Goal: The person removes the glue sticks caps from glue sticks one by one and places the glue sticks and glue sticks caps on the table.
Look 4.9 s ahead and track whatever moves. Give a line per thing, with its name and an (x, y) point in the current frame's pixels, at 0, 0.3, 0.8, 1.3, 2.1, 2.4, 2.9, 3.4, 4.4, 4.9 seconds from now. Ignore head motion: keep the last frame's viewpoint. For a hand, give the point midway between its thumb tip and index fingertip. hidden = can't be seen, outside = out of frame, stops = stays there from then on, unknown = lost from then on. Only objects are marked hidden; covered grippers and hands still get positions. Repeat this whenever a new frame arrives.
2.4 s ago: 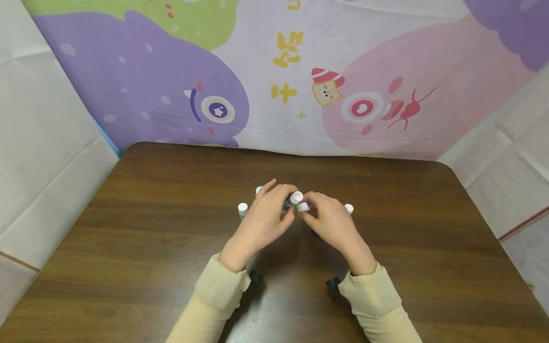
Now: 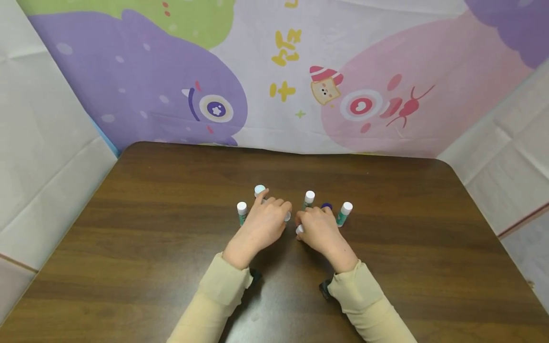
green glue stick: (307, 205) (307, 205) (307, 205) (307, 205) (307, 205) (307, 210) (303, 200) (295, 195) stops
left hand: (281, 215) (281, 216) (281, 215) (284, 213) (282, 212) (282, 209) (285, 197) (292, 195) (286, 192) (285, 192)
right hand: (294, 230) (295, 229) (296, 230) (300, 205) (299, 199) (303, 200) (302, 197) (300, 193) (294, 198) (296, 196)

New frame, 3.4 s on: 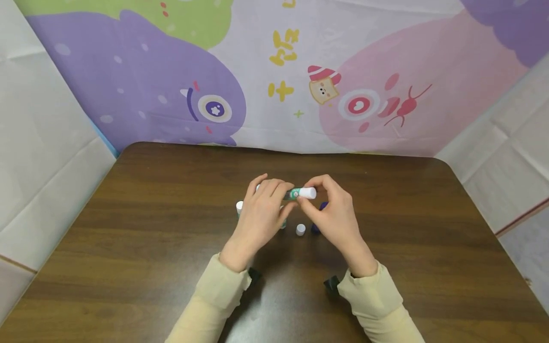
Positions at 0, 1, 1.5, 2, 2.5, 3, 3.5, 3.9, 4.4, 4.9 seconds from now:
green glue stick: (293, 194) (288, 195) (288, 194) (288, 196) (285, 200) (283, 191) (276, 200) (275, 209) (275, 219) (274, 225)
white glue stick cap: (308, 192) (303, 199) (308, 198) (309, 198) (304, 202) (307, 197) (306, 212) (318, 223) (320, 236) hidden
left hand: (291, 194) (284, 191) (284, 191) (282, 194) (283, 196) (280, 187) (274, 200) (271, 211) (269, 219) (269, 223)
right hand: (298, 192) (292, 197) (295, 195) (295, 196) (290, 201) (294, 197) (295, 214) (311, 222) (316, 236) (315, 239)

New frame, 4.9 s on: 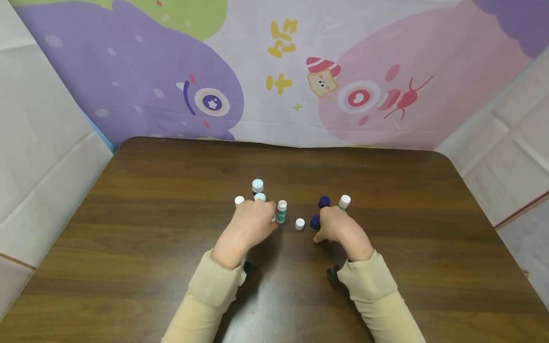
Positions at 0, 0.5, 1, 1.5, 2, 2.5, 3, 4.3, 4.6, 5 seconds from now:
green glue stick: hidden hidden hidden hidden (242, 213) (242, 213) (241, 212) (246, 201) (263, 188) (278, 182)
white glue stick cap: (239, 200) (239, 200) (239, 200) (239, 200) (239, 200) (239, 200) (239, 201) (259, 193) (282, 186) (300, 183)
left hand: (268, 218) (265, 215) (263, 213) (262, 202) (241, 198) (237, 211) (242, 212) (245, 203) (258, 190) (272, 180)
right hand: (314, 234) (314, 230) (316, 229) (314, 222) (305, 209) (270, 197) (241, 198) (255, 193) (279, 185) (290, 184)

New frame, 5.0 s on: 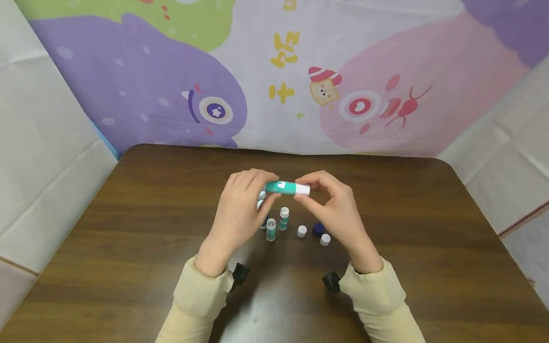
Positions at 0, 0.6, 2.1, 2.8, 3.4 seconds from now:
green glue stick: (280, 188) (279, 192) (277, 196) (253, 178) (246, 199)
white glue stick cap: (302, 190) (299, 192) (304, 198) (309, 189) (305, 212)
left hand: (275, 186) (282, 191) (275, 196) (257, 176) (247, 197)
right hand: (292, 190) (290, 193) (294, 199) (301, 189) (299, 210)

